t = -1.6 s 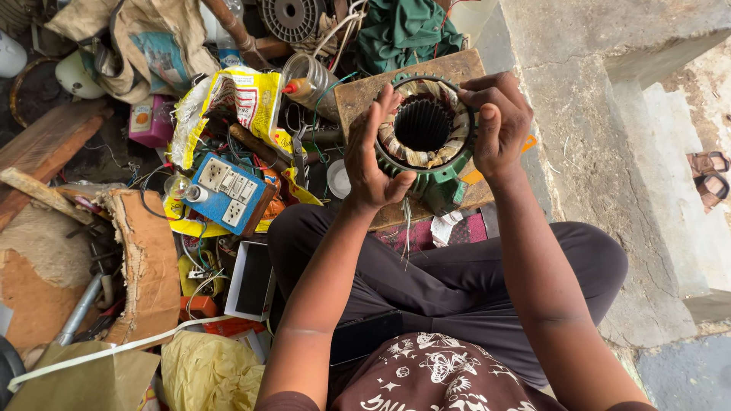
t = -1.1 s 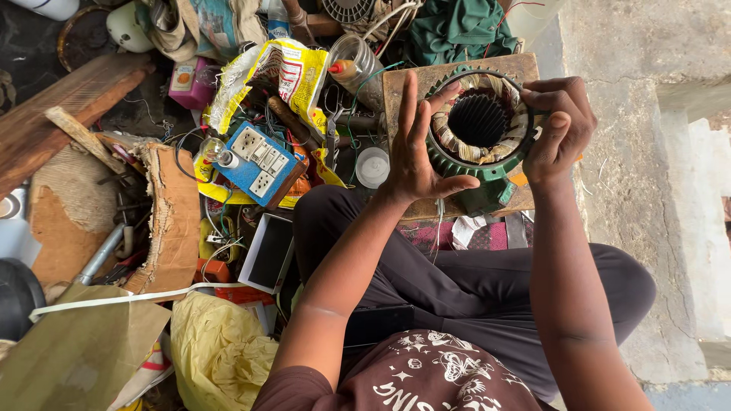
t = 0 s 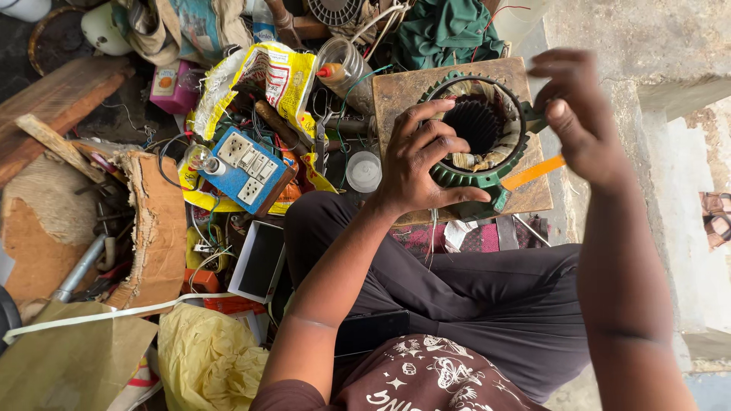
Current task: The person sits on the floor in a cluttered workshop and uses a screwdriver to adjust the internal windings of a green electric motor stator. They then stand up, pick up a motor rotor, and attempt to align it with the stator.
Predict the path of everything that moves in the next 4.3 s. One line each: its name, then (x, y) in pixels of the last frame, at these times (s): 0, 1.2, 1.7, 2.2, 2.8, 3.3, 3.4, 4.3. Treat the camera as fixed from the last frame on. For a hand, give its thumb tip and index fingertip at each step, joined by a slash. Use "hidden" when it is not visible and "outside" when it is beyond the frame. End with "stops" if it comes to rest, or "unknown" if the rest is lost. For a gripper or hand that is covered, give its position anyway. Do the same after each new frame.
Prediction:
green ribbed motor stator: (474, 137) (474, 139) (479, 138) (481, 140) (479, 145) (482, 151) (481, 154) (487, 151)
left hand: (490, 196)/(462, 152) (491, 197)/(459, 161) (486, 203)/(455, 124) (492, 200)/(458, 130) (492, 206)/(451, 133) (495, 213)/(457, 140) stops
right hand: (549, 108)/(529, 86) (502, 125)/(517, 61) (530, 128)/(527, 90) (510, 159)/(495, 115) (502, 177)/(495, 127) (524, 147)/(500, 117) (521, 144)/(498, 115) (497, 120)/(505, 96)

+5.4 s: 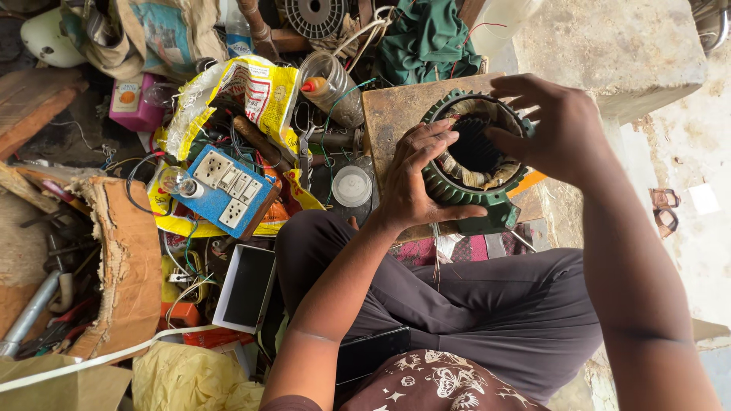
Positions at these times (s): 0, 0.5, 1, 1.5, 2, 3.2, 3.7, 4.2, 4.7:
green ribbed motor stator: (476, 154) (484, 154) (492, 149) (506, 151) (501, 152) (487, 149) (506, 146) (487, 151) (466, 132)
left hand: (486, 214)/(443, 146) (492, 215)/(444, 148) (495, 213)/(429, 138) (500, 235)/(491, 155) (510, 192)/(487, 175) (481, 190)/(449, 165) (472, 176)/(455, 67) (472, 126)/(461, 89) (389, 131)/(406, 105)
right hand: (492, 134)/(496, 87) (495, 118)/(494, 93) (533, 187)/(496, 164) (568, 203)/(505, 173) (574, 202)/(503, 171) (500, 232)/(475, 167) (516, 187)/(576, 96) (469, 192)/(520, 98) (430, 187)/(470, 111)

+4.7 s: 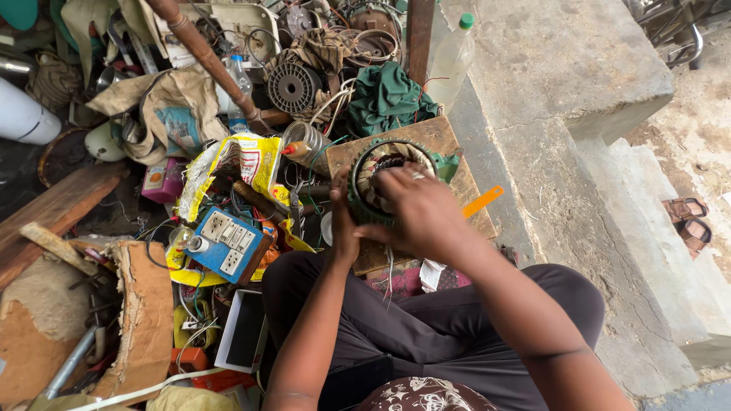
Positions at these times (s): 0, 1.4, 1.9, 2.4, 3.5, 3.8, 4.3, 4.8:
green ribbed motor stator: (392, 185) (419, 194) (432, 206) (432, 218) (403, 148) (404, 152) (389, 160) (393, 155)
left hand: (334, 194)/(350, 169) (394, 238)/(350, 200) (387, 230)/(402, 213) (381, 228)/(408, 212) (410, 204)/(403, 185) (417, 199)/(410, 184) stops
right hand: (361, 236)/(378, 171) (380, 234)/(382, 175) (435, 244)/(438, 191) (439, 232)/(461, 201) (450, 106)/(443, 133) (451, 110)/(433, 128) (439, 212)/(439, 200) (437, 197)/(439, 197)

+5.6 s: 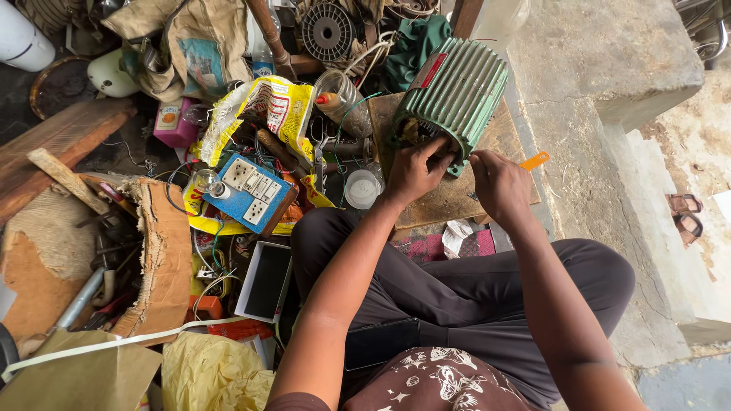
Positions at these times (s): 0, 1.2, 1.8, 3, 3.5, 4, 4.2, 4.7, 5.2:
green ribbed motor stator: (451, 100) (439, 101) (439, 101) (422, 76) (454, 28) outside outside hidden hidden
black smartphone: (382, 341) hidden (253, 300) hidden hidden (178, 109) stops
left hand: (452, 155)/(450, 140) (396, 357)/(409, 324) (241, 277)/(230, 269) (409, 11)/(393, 10) (465, 62)/(431, 39) outside outside (716, 53)/(462, 155) outside
right hand: (471, 158)/(473, 156) (433, 236)/(443, 211) (461, 240)/(475, 211) (424, 27)/(413, 15) (471, 57)/(445, 41) (521, 8)/outside outside unknown

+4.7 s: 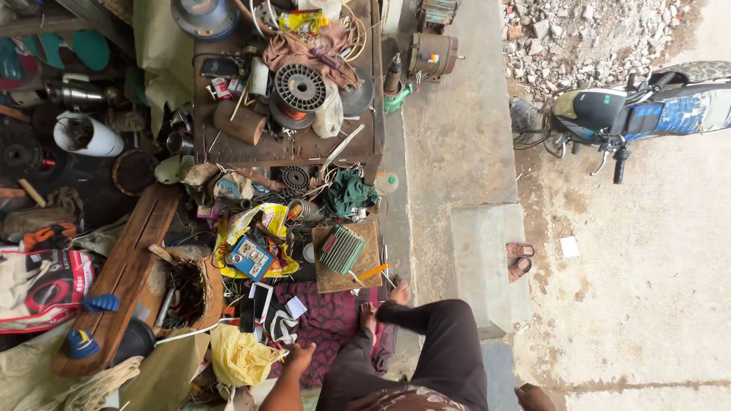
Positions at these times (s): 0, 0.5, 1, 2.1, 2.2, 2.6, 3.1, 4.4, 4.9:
rotor with green pump casing: (394, 87) (394, 87) (394, 87) (380, 123) (387, 134) (380, 122) (372, 102) (355, 204) (319, 238)
left hand: (325, 329)/(300, 329) (367, 219)/(353, 214) (379, 140)/(380, 132) (397, 128)/(399, 143) (403, 136)/(406, 147) (389, 137)/(394, 146) (395, 141)/(386, 150) (390, 236)/(392, 246) (351, 275)/(346, 277)
right hand: (500, 375)/(507, 379) (474, 277)/(480, 277) (436, 129)/(439, 127) (414, 134)/(421, 141) (411, 136)/(414, 142) (409, 127)/(409, 127) (391, 102)/(397, 102) (374, 193)/(379, 189) (342, 228)/(349, 225)

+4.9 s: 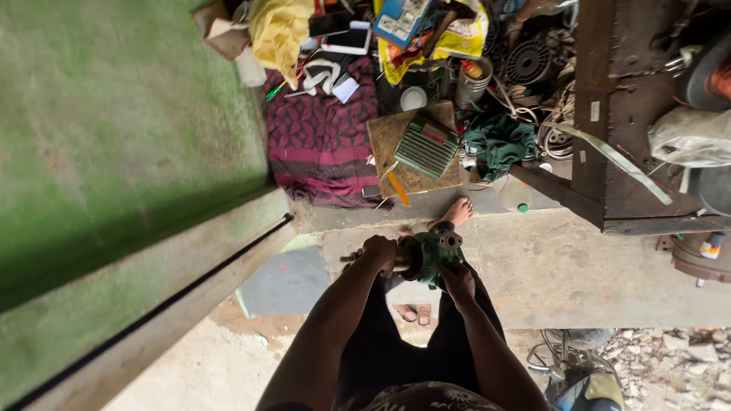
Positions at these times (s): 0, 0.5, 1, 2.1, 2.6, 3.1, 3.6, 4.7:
green ribbed motor stator: (426, 147) (426, 147) (426, 147) (426, 147) (460, 157) (441, 155) stops
rotor with green pump casing: (419, 257) (409, 209) (413, 190) (416, 193) (409, 201) (401, 202) (388, 212) (406, 261)
left hand: (379, 270)/(382, 253) (374, 210)/(388, 199) (375, 171)/(393, 167) (389, 168)/(404, 167) (390, 173)/(398, 173) (382, 180)/(388, 179) (360, 201)/(362, 192) (377, 261)/(376, 251)
right hand: (437, 262)/(442, 264) (420, 228)/(425, 232) (411, 213)/(411, 224) (400, 216)/(413, 223) (458, 159)/(481, 167) (433, 154)/(444, 167) (394, 223)/(404, 236) (409, 269)/(418, 278)

